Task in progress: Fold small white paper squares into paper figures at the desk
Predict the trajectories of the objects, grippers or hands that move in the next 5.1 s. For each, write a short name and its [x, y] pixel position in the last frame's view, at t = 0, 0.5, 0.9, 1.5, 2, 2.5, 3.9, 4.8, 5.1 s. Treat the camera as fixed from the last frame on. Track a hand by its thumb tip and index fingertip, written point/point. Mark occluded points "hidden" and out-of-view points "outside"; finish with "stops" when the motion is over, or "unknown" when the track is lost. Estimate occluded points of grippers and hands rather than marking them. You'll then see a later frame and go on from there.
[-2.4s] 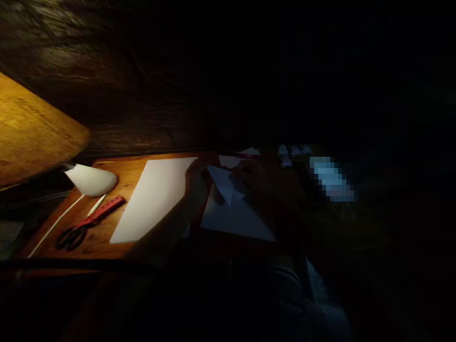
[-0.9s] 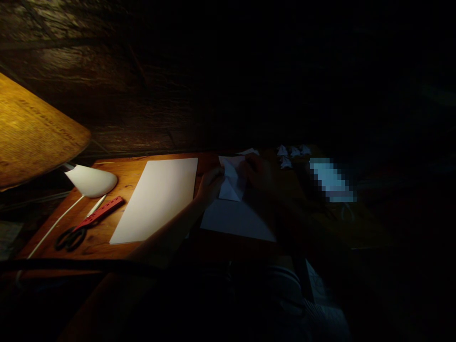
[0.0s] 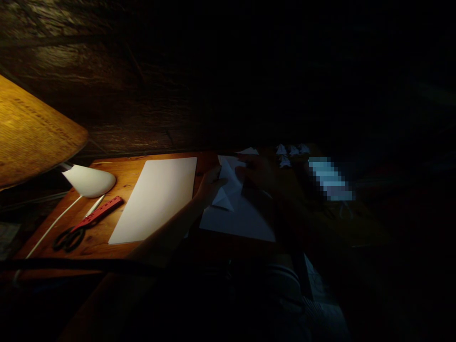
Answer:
partly folded white paper figure: [228, 190] [227, 188] [230, 193] [230, 195] [233, 198] [230, 195] [233, 193] [231, 193] [231, 190]
left hand: [230, 181]/[228, 175] [228, 175]/[230, 175] [230, 176]/[232, 176] [228, 172]/[236, 177] [233, 180]/[233, 181] [232, 181]/[226, 183] [239, 186]/[233, 182] [239, 183]/[230, 179] [238, 182]/[228, 187]
right hand: [235, 170]/[235, 165] [238, 171]/[237, 167] [235, 173]/[233, 170] [232, 171]/[236, 174] [233, 172]/[234, 175] [236, 171]/[236, 172] [234, 169]/[235, 173] [233, 167]/[239, 174] [234, 163]/[241, 173]

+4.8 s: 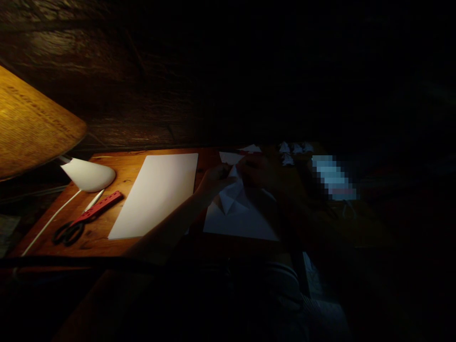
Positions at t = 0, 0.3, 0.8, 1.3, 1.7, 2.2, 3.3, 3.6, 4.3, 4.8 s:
left hand: [241, 180]/[232, 176] [240, 179]/[230, 184] [239, 181]/[228, 185] [240, 183]/[230, 186] [241, 184]/[232, 185] [242, 184]/[230, 187] stops

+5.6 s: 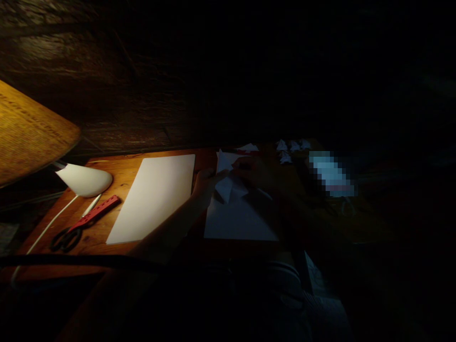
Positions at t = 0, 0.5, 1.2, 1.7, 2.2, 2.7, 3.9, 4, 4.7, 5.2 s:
partly folded white paper figure: [227, 181] [231, 181] [233, 176] [236, 175] [238, 176] [236, 174] [234, 177] [234, 177] [225, 183] [228, 185]
right hand: [233, 172]/[236, 174] [232, 171]/[239, 173] [229, 166]/[245, 171] [234, 164]/[245, 169] [235, 163]/[248, 168] [236, 163]/[249, 167] [231, 165]/[245, 170] [230, 166]/[244, 171] [227, 174]/[238, 175] [227, 170]/[233, 169]

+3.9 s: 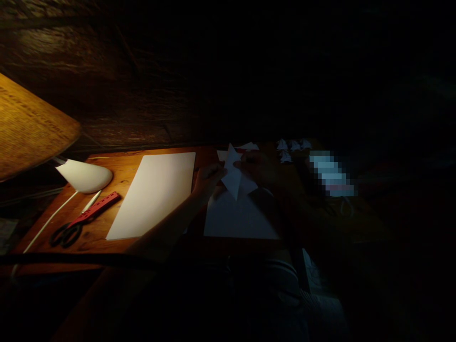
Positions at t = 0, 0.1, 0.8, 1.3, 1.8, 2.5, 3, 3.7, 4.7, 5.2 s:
partly folded white paper figure: [234, 175] [234, 175] [225, 181] [228, 183] [229, 186] [230, 181] [230, 188] [232, 194] [231, 193] [233, 180]
left hand: [229, 171]/[220, 178] [230, 170]/[221, 178] [224, 165]/[220, 172] [231, 171]/[228, 173] [230, 172]/[225, 176] [230, 171]/[224, 174] [233, 174]/[225, 178] [233, 178]/[227, 180] [232, 174]/[228, 178] [226, 170]/[223, 174]
right hand: [232, 163]/[245, 169] [230, 164]/[245, 169] [228, 172]/[238, 173] [228, 168]/[233, 167] [228, 166]/[234, 167] [238, 155]/[248, 162] [232, 160]/[242, 168] [234, 164]/[242, 168] [229, 167]/[234, 170] [244, 153]/[253, 159]

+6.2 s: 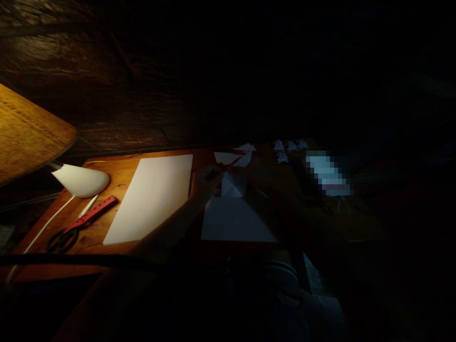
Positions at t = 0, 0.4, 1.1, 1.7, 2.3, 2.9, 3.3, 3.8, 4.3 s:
right hand: [225, 170]/[232, 166] [223, 171]/[229, 169] [237, 160]/[242, 161] [238, 156]/[244, 160] [236, 159]/[245, 164] [239, 155]/[248, 163] [236, 156]/[245, 162] [221, 172]/[230, 173] [234, 161]/[239, 167]

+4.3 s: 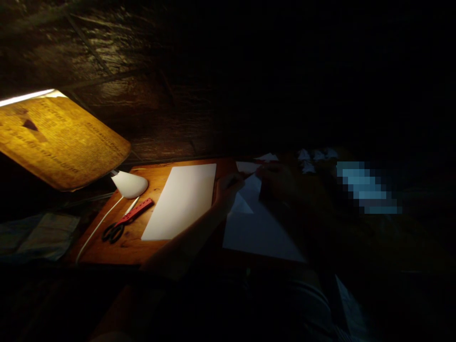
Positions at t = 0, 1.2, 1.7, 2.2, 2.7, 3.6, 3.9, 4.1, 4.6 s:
partly folded white paper figure: [248, 195] [257, 187] [256, 187] [245, 184] [245, 185] [249, 186] [246, 184] [244, 186] [245, 189]
left hand: [245, 182]/[240, 186] [245, 182]/[243, 184] [250, 184]/[245, 180] [241, 175]/[238, 172] [242, 179]/[240, 178] [241, 173]/[237, 176] stops
right hand: [257, 171]/[262, 177] [263, 165]/[264, 171] [263, 160]/[265, 171] [244, 177]/[250, 182] [250, 181]/[253, 182] [256, 178]/[244, 176] [251, 177]/[246, 173] [249, 177]/[249, 182] [249, 178]/[251, 182]

